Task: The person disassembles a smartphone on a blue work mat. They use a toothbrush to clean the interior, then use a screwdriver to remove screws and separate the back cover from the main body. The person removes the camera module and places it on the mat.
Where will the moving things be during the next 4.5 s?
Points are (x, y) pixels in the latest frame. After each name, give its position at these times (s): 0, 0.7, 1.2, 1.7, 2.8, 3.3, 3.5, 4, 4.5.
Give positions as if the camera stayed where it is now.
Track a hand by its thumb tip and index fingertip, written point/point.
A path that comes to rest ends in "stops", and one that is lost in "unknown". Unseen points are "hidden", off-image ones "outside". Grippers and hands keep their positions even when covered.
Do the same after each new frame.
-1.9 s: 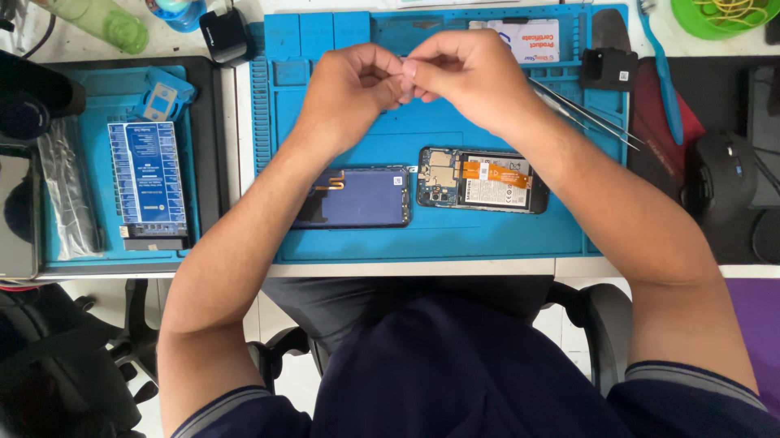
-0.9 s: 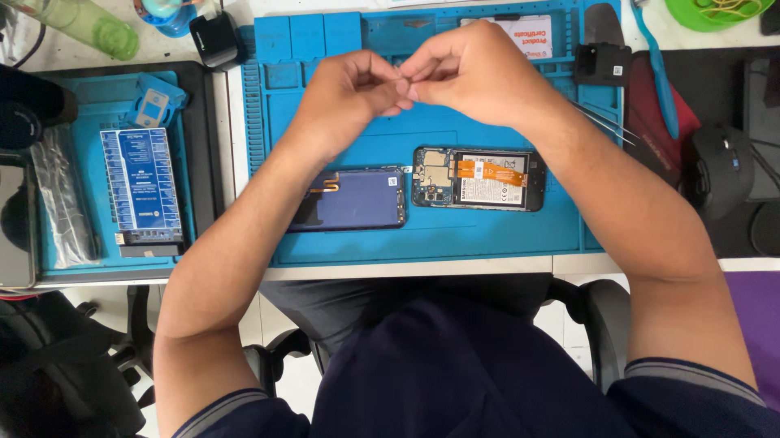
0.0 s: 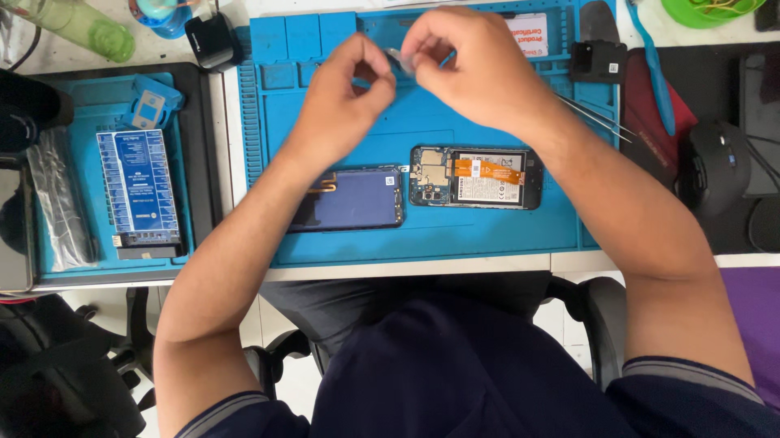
small clear plastic bag: (400, 61) (396, 60) (398, 50) (402, 56) (393, 56) (392, 46) (395, 47) (390, 43) (390, 42)
left hand: (392, 76)/(383, 66) (375, 44)/(381, 52) (372, 42)/(376, 51) (377, 54)/(377, 58) (388, 60)/(391, 47) (384, 54)/(387, 37) (386, 58)/(383, 43) (384, 56)/(384, 35) (384, 53)/(381, 34)
right hand: (416, 62)/(412, 53) (418, 54)/(416, 38) (424, 48)/(415, 43) (428, 50)/(413, 52) (414, 48)/(410, 44) (423, 43)/(415, 37) (412, 61)/(409, 28) (418, 42)/(408, 25) (412, 40)/(413, 34)

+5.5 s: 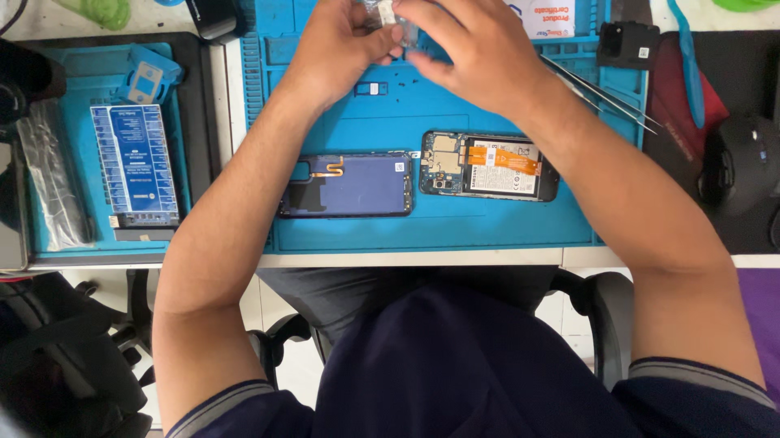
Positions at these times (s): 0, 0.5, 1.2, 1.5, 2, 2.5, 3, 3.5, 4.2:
small clear plastic bag: (386, 16) (386, 18) (403, 24) (415, 31) (413, 27) (420, 45) (387, 61) (334, 70) (334, 70)
blue phone back cover: (347, 184) (347, 184) (347, 184) (347, 184) (347, 184) (347, 184) (347, 184) (347, 184) (345, 200)
opened smartphone body: (489, 165) (489, 165) (489, 165) (489, 165) (489, 165) (489, 165) (489, 165) (489, 165) (467, 133)
left hand: (400, 32)/(397, 13) (400, 30)/(395, 11) (391, 17)/(395, 13) (406, 33)/(400, 28) (399, 25)/(394, 22) (412, 35)/(409, 30) (385, 43)/(380, 38) unknown
right hand: (420, 61)/(408, 11) (422, 54)/(404, 6) (432, 32)/(428, 13) (439, 20)/(440, 5) (443, 25)/(444, 4) (430, 30)/(436, 20) (404, 37)/(419, 18) (497, 196)/(490, 117) (483, 170)/(487, 104)

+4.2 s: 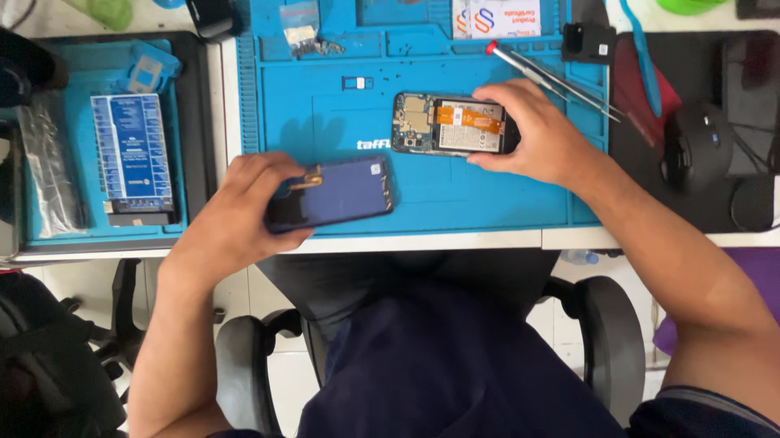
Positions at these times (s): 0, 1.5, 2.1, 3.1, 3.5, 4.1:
blue phone back cover: (330, 193) (462, 199) stops
opened smartphone body: (456, 125) (458, 136) (458, 136) (457, 145) stops
left hand: (309, 233)/(306, 172) (412, 237)/(414, 177) (410, 205)/(407, 162) (404, 184)/(427, 160) stops
right hand: (474, 162)/(479, 95) (456, 183)/(460, 175) (456, 164)/(450, 155) stops

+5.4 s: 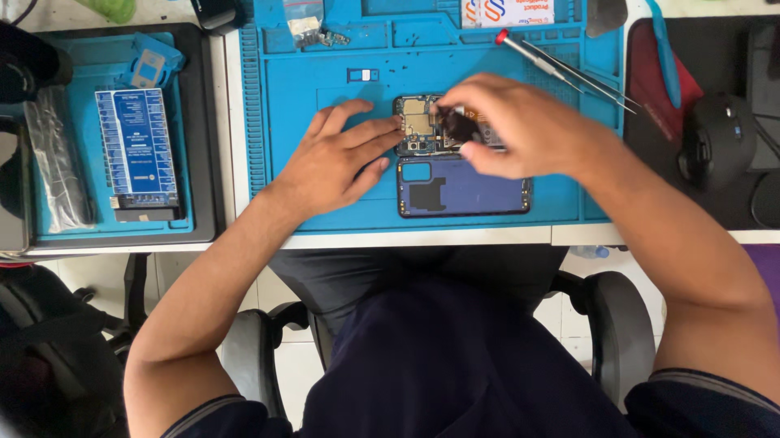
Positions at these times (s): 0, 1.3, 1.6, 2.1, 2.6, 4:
black motherboard and camera cover: (461, 125) (447, 141) (458, 90) (417, 121) (410, 128) (413, 134)
left hand: (382, 164)/(399, 134) (390, 161)/(401, 126) (387, 160)/(399, 129) (375, 141)/(389, 114) (396, 169)/(397, 90) (391, 173)/(393, 106)
right hand: (469, 151)/(450, 100) (453, 165)/(437, 117) (459, 126)/(449, 74) (436, 114)/(424, 82) (424, 114)/(411, 85) (473, 145)/(439, 145)

